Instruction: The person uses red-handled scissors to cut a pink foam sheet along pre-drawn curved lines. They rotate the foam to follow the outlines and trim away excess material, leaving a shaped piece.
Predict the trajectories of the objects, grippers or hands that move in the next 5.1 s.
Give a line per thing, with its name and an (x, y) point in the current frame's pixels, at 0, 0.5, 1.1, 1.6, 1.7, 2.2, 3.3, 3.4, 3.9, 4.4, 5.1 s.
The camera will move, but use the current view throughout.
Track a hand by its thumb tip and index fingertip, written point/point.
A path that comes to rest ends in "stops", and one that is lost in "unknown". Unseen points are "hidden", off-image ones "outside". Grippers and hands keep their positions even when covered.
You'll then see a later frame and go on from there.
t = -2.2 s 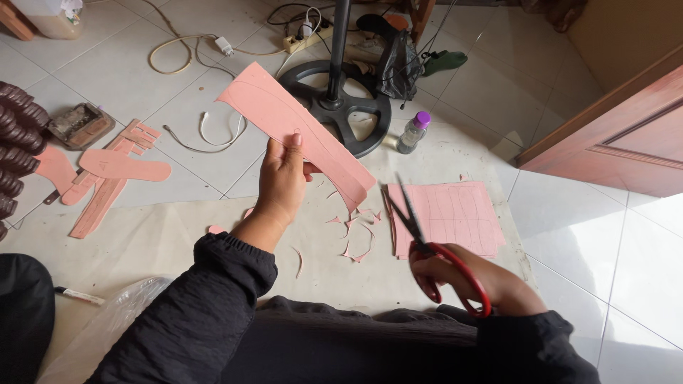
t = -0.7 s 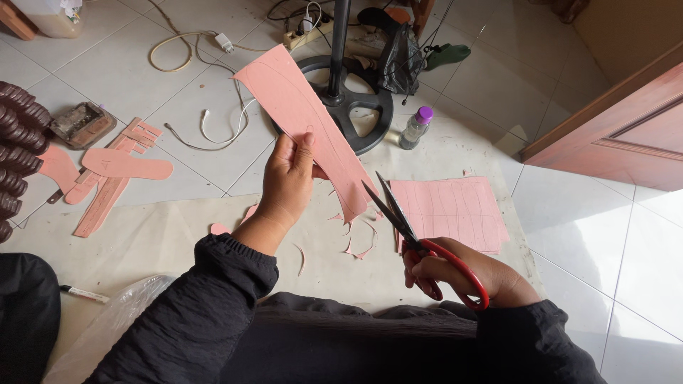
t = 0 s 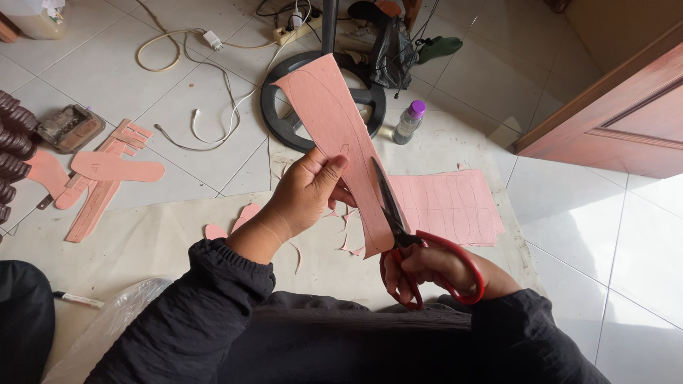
pink foam strip with drawn curves: (344, 147) (356, 159) (364, 163) (362, 161) (362, 162) (361, 162) (275, 114) (290, 117) (358, 171) (327, 137) (372, 184)
red-handled scissors: (406, 240) (410, 227) (415, 227) (416, 223) (417, 224) (414, 224) (422, 225) (431, 218) (421, 225) (410, 232) (408, 220)
left hand: (343, 159)/(353, 163) (353, 162)/(364, 165) (364, 168)/(373, 172) (361, 168)/(373, 168) (362, 168)/(373, 168) (361, 168)/(372, 170) (281, 124)/(289, 121) (293, 130)/(299, 126) (347, 166)/(357, 172) (325, 146)/(330, 154) (363, 181)/(373, 182)
right hand: (408, 262)/(399, 287) (387, 245)/(384, 253) (390, 243)/(390, 249) (396, 244)/(397, 250) (399, 244)/(401, 249) (399, 245)/(402, 248) (413, 245)/(421, 252) (420, 239)/(424, 239) (410, 247)/(403, 237) (408, 253)/(402, 257) (397, 240)/(387, 243)

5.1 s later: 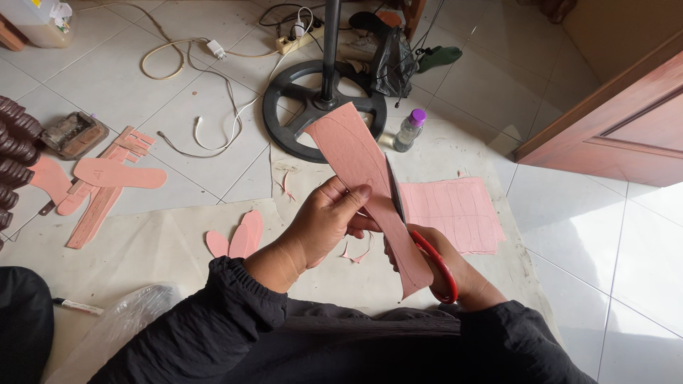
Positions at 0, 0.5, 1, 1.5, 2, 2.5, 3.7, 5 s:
pink foam strip with drawn curves: (374, 192) (374, 194) (373, 193) (374, 194) (376, 194) (376, 194) (382, 215) (388, 229)
right hand: (399, 248)/(388, 250) (401, 253)/(389, 242) (391, 265)/(393, 259) (389, 261)/(396, 260) (394, 255)/(400, 257) (395, 254)/(398, 258) (392, 250)/(395, 254) (401, 248)/(398, 252)

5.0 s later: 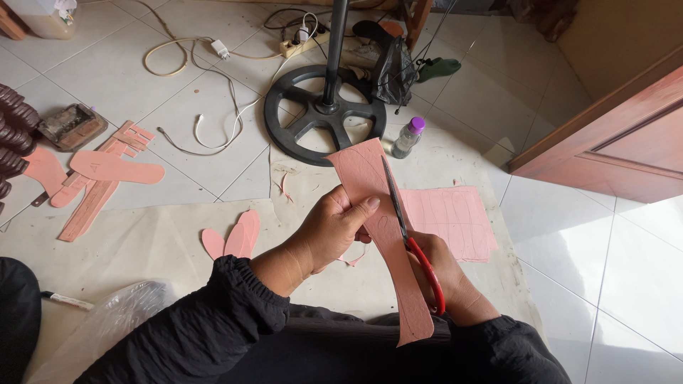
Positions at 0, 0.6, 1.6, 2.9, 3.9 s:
pink foam strip with drawn curves: (386, 233) (384, 235) (385, 248) (385, 260) (380, 269)
left hand: (374, 198)/(377, 204) (373, 201)/(375, 208) (376, 210)/(378, 216) (384, 222)/(383, 230) (384, 230)/(382, 236)

